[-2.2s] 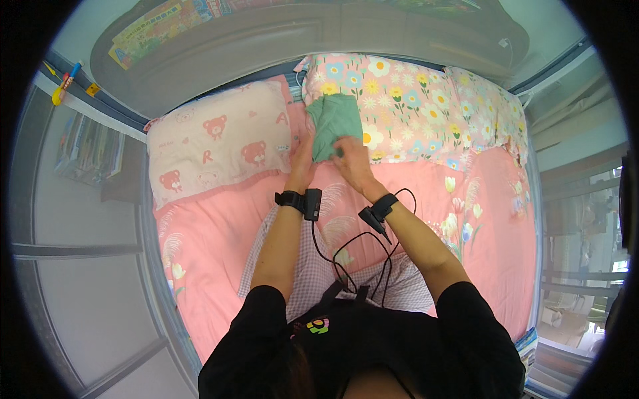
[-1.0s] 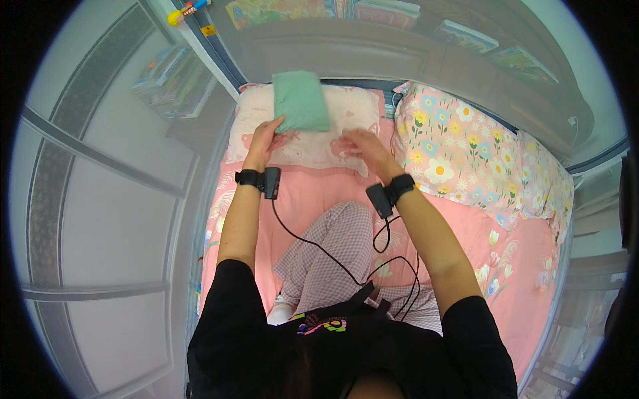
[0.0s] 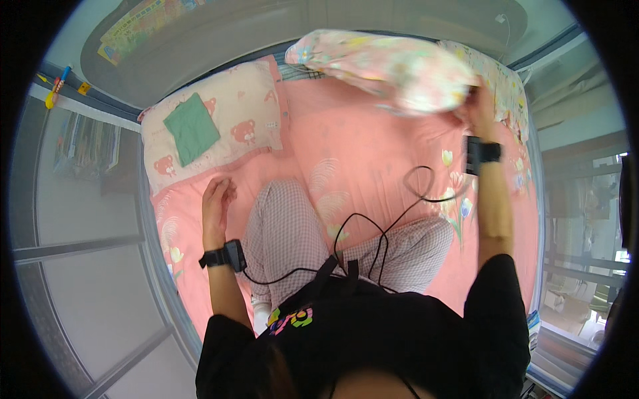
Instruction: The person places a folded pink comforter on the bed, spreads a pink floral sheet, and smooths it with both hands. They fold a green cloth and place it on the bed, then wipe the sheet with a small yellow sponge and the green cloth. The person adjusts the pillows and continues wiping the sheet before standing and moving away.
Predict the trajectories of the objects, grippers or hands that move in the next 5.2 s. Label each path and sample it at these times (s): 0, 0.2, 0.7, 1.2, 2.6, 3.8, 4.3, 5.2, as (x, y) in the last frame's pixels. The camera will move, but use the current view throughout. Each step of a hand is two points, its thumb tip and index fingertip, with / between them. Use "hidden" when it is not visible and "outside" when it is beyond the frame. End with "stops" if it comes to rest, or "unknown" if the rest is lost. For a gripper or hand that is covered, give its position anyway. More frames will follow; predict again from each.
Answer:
pink floral pillow: (389, 70) (451, 138) (412, 219) (412, 219) (412, 219) (425, 224) (492, 185) (492, 168)
yellow-orange striped ball: hidden hidden (311, 60) (311, 60) (297, 106) (304, 117) stops
left hand: (224, 181)/(229, 178) (260, 161)/(265, 158) (316, 133)/(313, 133) (323, 114)/(319, 94) (285, 101)/(295, 101) (359, 235)/(376, 205) (389, 143)/(393, 138) (344, 94)/(335, 99)
right hand: (474, 77)/(468, 78) (539, 157)/(532, 150) (472, 263)/(472, 275) (450, 112)/(456, 114) (404, 109)/(406, 97) (487, 219)/(476, 214) (524, 229)/(519, 227) (419, 102)/(419, 99)

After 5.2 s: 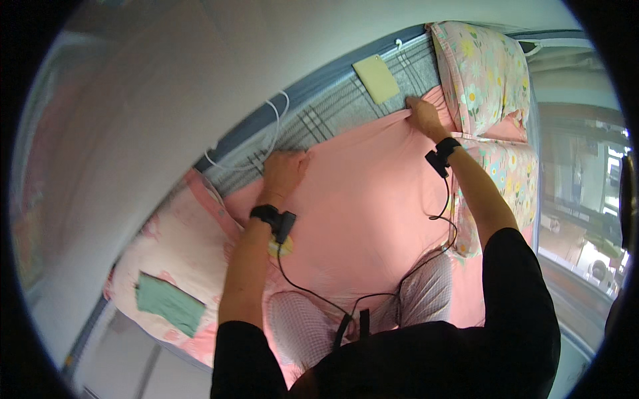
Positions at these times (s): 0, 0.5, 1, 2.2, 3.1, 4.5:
yellow-orange striped ball: (283, 246) (283, 246) (283, 246) (253, 163) (248, 156) (438, 280)
pale green wallet: (375, 79) (375, 79) (375, 79) (384, 65) (341, 111) (442, 246)
pink floral bed sheet: (364, 234) (345, 225) (371, 199) (489, 340) stops
left hand: (311, 155)/(300, 164) (298, 151)/(289, 161) (290, 149)/(281, 153) (261, 168)/(248, 153) (257, 162)/(243, 149) (453, 281)/(452, 265)
right hand: (408, 114)/(407, 108) (392, 95)/(389, 93) (386, 98)/(385, 94) (394, 79)/(390, 51) (353, 119)/(349, 97) (454, 241)/(436, 261)

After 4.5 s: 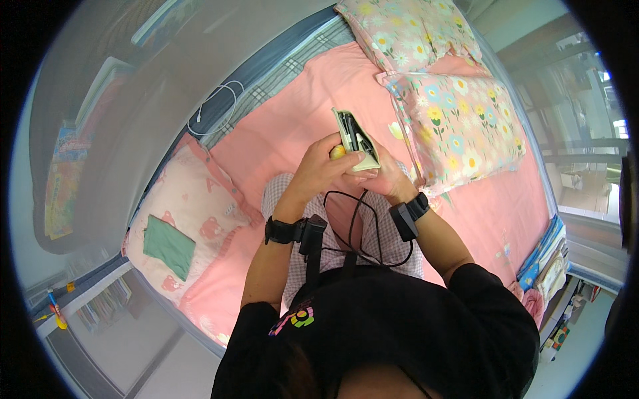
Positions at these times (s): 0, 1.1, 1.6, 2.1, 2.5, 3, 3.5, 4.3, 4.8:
pink floral pillow: (457, 128) (457, 128) (457, 123) (444, 117) (298, 109) (291, 118) (283, 114) (320, 95) (320, 95)
pink floral pillow: (411, 32) (411, 32) (411, 32) (411, 32) (411, 32) (411, 32) (411, 32) (405, 30) (463, 97)
yellow-orange striped ball: (337, 153) (362, 166) (358, 170) (365, 178) (314, 177) (263, 176) (226, 176) hidden hidden
pale green wallet: (356, 141) (471, 265) (469, 268) (465, 278) hidden hidden hidden hidden hidden
left hand: (359, 155)/(360, 146) (352, 142)/(379, 142) (350, 147)/(370, 143) (371, 158)/(381, 151) (248, 156)/(255, 141) (230, 164)/(231, 161) (230, 178)/(221, 172) (330, 95)/(321, 76) (322, 109)/(312, 91)
right hand: (363, 131)/(345, 147) (480, 253)/(478, 259) (472, 149)/(461, 150) (519, 127)/(505, 116) (387, 113)/(382, 105) (384, 108)/(381, 116) (349, 95)/(357, 101) (418, 39)/(414, 47) (510, 121)/(506, 125)

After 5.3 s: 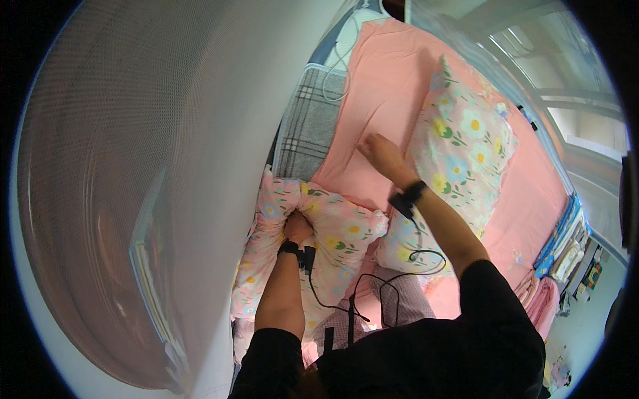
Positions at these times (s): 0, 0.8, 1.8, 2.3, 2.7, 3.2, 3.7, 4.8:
pink floral pillow: (457, 160) (457, 160) (457, 160) (455, 162) (458, 159) (439, 119) (368, 104) (360, 116)
left hand: (311, 223)/(298, 209) (313, 224)/(301, 210) (312, 226)/(303, 217) (314, 227)/(304, 216) (317, 224)/(306, 209) (319, 220)/(312, 212) (321, 218)/(316, 211) (308, 228)/(297, 226)
right hand: (364, 147)/(372, 141) (328, 81)/(327, 93) (361, 37)/(360, 40) (423, 171)/(449, 153) (428, 161)/(446, 154) (452, 84)/(461, 72) (364, 176)/(373, 148) (407, 74)/(421, 70)

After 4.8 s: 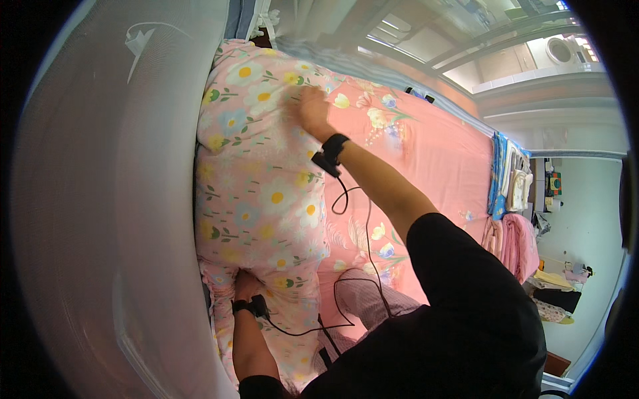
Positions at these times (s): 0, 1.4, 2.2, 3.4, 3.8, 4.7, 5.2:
yellow-orange striped ball: hidden hidden hidden (316, 289) (315, 289) (322, 282) (349, 318)
left hand: (261, 281)/(251, 283) (259, 290)/(247, 275) (253, 284)/(234, 266) (309, 291)/(313, 286) (308, 291)/(312, 285) (335, 332)/(312, 336) (334, 329)/(311, 332)
right hand: (288, 113)/(300, 104) (345, 217)/(351, 204) (342, 205)/(347, 193) (336, 200)/(339, 194) (336, 195)/(336, 189) (338, 193)/(335, 185) (352, 325)/(343, 319)

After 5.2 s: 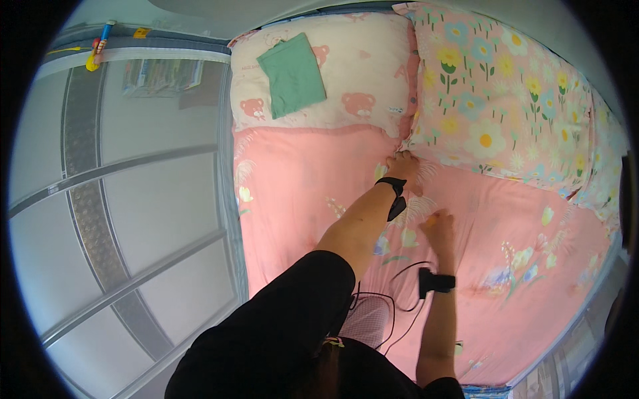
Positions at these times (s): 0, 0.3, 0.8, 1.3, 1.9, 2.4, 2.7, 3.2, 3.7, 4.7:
green cloth: (292, 75) (292, 75) (292, 75) (292, 75) (292, 75) (308, 72) (326, 131) (332, 245) (335, 240) (337, 229)
left hand: (417, 196)/(410, 160) (419, 182)/(416, 164) (313, 134)/(307, 118) (267, 83)/(255, 65) (398, 101)/(411, 81) (323, 105)/(326, 85) (311, 131)/(317, 122) (328, 238)/(334, 221) (335, 227)/(343, 218) (333, 222)/(344, 209)
right hand: (422, 224)/(436, 212) (412, 219)/(431, 209) (417, 218)/(437, 209) (415, 217)/(434, 211) (412, 218)/(433, 210) (412, 219)/(432, 210) (415, 215)/(429, 211) (416, 197)/(421, 196) (413, 196)/(424, 193) (407, 326)/(418, 326)

